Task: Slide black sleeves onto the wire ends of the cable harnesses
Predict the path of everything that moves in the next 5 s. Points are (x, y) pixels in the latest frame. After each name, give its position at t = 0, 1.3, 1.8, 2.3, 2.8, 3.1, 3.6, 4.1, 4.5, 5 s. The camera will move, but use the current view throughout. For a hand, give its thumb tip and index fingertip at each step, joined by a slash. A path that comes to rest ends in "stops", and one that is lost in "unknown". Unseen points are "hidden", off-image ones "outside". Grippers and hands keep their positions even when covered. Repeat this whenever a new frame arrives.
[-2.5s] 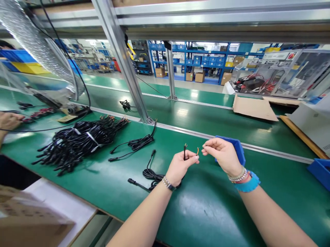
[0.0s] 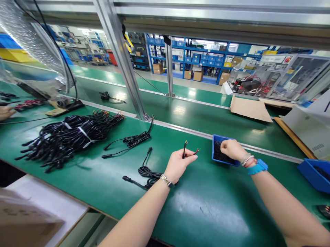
pair of coiled black cables: (150, 176) (151, 174) (143, 173) (144, 173) (145, 177) (150, 176) (191, 157) (191, 95) (204, 117) (204, 117)
coiled black cable harness: (136, 143) (136, 143) (136, 143) (140, 138) (156, 141) (159, 142) (156, 138) (153, 136) (147, 164) (152, 172)
coiled black cable harness: (134, 139) (134, 139) (134, 139) (140, 135) (160, 136) (162, 137) stops
left hand: (197, 156)/(195, 156) (198, 155)/(198, 158) (186, 147)/(190, 154) (176, 146)/(181, 148) (184, 146)/(188, 148) (184, 146)/(190, 147) (163, 138)/(162, 131) (163, 148)/(165, 148) (174, 169)/(172, 168) (197, 161)/(195, 163)
right hand: (223, 149)/(221, 151) (201, 149)/(202, 149) (172, 133)/(169, 134) (158, 134)/(157, 135) (184, 149)/(183, 151) (199, 155)/(196, 155) (186, 124)/(190, 130) (214, 92)/(213, 93) (222, 118)/(221, 120) (228, 150)/(226, 153)

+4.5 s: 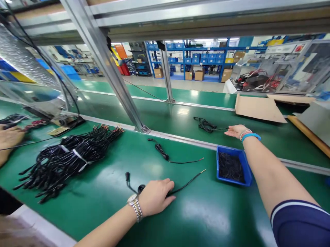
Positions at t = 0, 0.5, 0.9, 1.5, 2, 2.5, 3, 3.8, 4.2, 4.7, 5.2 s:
coiled black cable harness: (142, 190) (147, 202) (149, 218) (147, 215) (143, 216) (146, 214) stops
small black sleeve: hidden hidden hidden hidden (196, 168) (200, 166) (202, 168) (200, 168) (200, 168) (199, 169) (194, 175)
left hand: (174, 194)/(171, 192) (199, 183)/(198, 186) (200, 192)/(200, 191) (200, 182)/(202, 182) (198, 182)/(198, 184) (199, 182)/(200, 185) (200, 184)/(200, 188) (199, 183)/(199, 186) stops
right hand: (226, 125)/(225, 127) (235, 166)/(233, 169) (234, 167)/(231, 169) (229, 163)/(231, 165) (195, 176)/(197, 178) (204, 168)/(202, 167) (204, 170)/(202, 168) (204, 169)/(201, 167) (203, 169)/(201, 169) (201, 170)/(200, 171) (196, 179)/(195, 179)

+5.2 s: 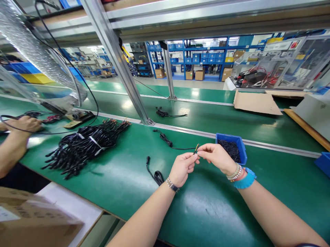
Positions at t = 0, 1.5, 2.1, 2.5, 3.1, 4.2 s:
coiled black cable harness: (159, 178) (158, 179) (158, 177) (158, 174) (152, 180) (162, 182)
coiled black cable harness: (166, 139) (166, 139) (166, 139) (165, 140) (169, 142) (176, 148)
small black sleeve: hidden hidden (208, 139) (228, 131) (221, 135) (204, 148)
left hand: (199, 155)/(199, 160) (196, 154)/(198, 158) (198, 151)/(197, 149) (195, 148)/(195, 149) (197, 146)/(197, 148) (199, 154)/(198, 157)
right hand: (198, 153)/(197, 155) (201, 146)/(201, 149) (209, 138)/(209, 141) (231, 128)/(231, 131) (223, 134)/(221, 135) (206, 145)/(206, 148)

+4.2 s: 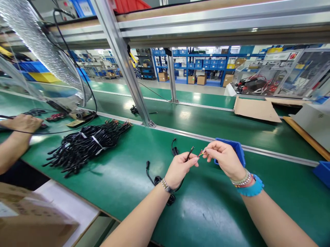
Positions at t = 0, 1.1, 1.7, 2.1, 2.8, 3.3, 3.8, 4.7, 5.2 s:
coiled black cable harness: (161, 184) (162, 187) (160, 185) (159, 184) (159, 184) (158, 183) (157, 183) (180, 128) (197, 118)
coiled black cable harness: (175, 151) (175, 150) (173, 151) (174, 152) (173, 151) (173, 151) (172, 151) (182, 126) (196, 118)
bundle of black cables: (92, 145) (92, 145) (92, 145) (92, 145) (92, 145) (92, 145) (92, 145) (81, 136) (108, 143)
small black sleeve: hidden hidden hidden (200, 148) (198, 150) (197, 152) (197, 157) hidden hidden
left hand: (198, 158)/(197, 161) (197, 156)/(198, 161) (198, 157)/(196, 160) (200, 160)/(197, 163) (197, 158)/(194, 160) (197, 158)/(193, 161) (197, 158)/(194, 160) (123, 134)/(112, 124) (111, 154)/(109, 141)
right hand: (205, 149)/(205, 152) (221, 152)/(220, 152) (215, 145)/(213, 144) (202, 148)/(202, 148) (200, 152)/(201, 150) (202, 149)/(202, 148) (198, 153)/(200, 145) (187, 97)/(187, 100) (216, 106)/(215, 106)

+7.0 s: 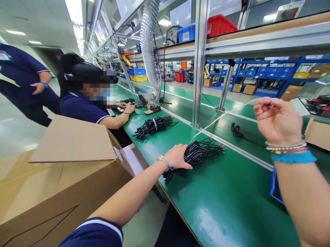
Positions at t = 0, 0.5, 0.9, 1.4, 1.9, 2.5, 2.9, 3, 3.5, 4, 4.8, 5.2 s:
bundle of black cables: (193, 154) (204, 166) (219, 156) (217, 165) (204, 170) (210, 166) (213, 165) (213, 165) (209, 161) (205, 162) (198, 159) (198, 159)
white tie strip: (227, 113) (264, 133) (292, 148) (325, 166) stops
coiled black cable harness: hidden hidden hidden hidden hidden hidden (212, 193) (211, 197) (197, 195) (197, 195) (202, 200) (198, 199)
left hand: (192, 169)/(190, 148) (188, 175)/(198, 164) (204, 166)/(211, 152) (208, 176)/(215, 157) (206, 177)/(212, 166) (203, 180)/(210, 176) (198, 192)/(211, 187) (198, 194)/(213, 192) (212, 169)/(215, 143) (210, 163)/(208, 144) (270, 219)/(271, 214) (258, 192)/(258, 200)

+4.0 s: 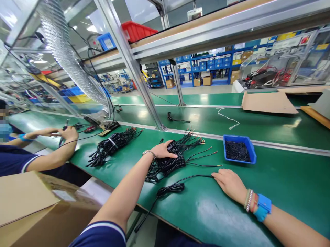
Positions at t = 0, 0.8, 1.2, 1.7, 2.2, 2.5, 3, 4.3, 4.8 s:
bundle of black cables: (170, 156) (160, 157) stops
small black sleeve: hidden hidden hidden hidden (224, 149) (215, 150) (215, 152) (212, 153) (211, 154)
left hand: (176, 155)/(173, 139) (222, 174)/(224, 171) (211, 160)/(214, 166) (210, 160)/(214, 162) (212, 163)/(214, 164) (212, 163)/(214, 165) (212, 163)/(214, 166) (210, 162)/(209, 164) (210, 162)/(209, 164)
right hand: (216, 178)/(213, 177) (223, 169)/(218, 168) (236, 150)/(233, 153) (235, 157)/(233, 160) (223, 150)/(225, 152) (217, 151)/(216, 152) (217, 152)/(217, 153) (215, 153)/(213, 153) (214, 154)/(213, 157)

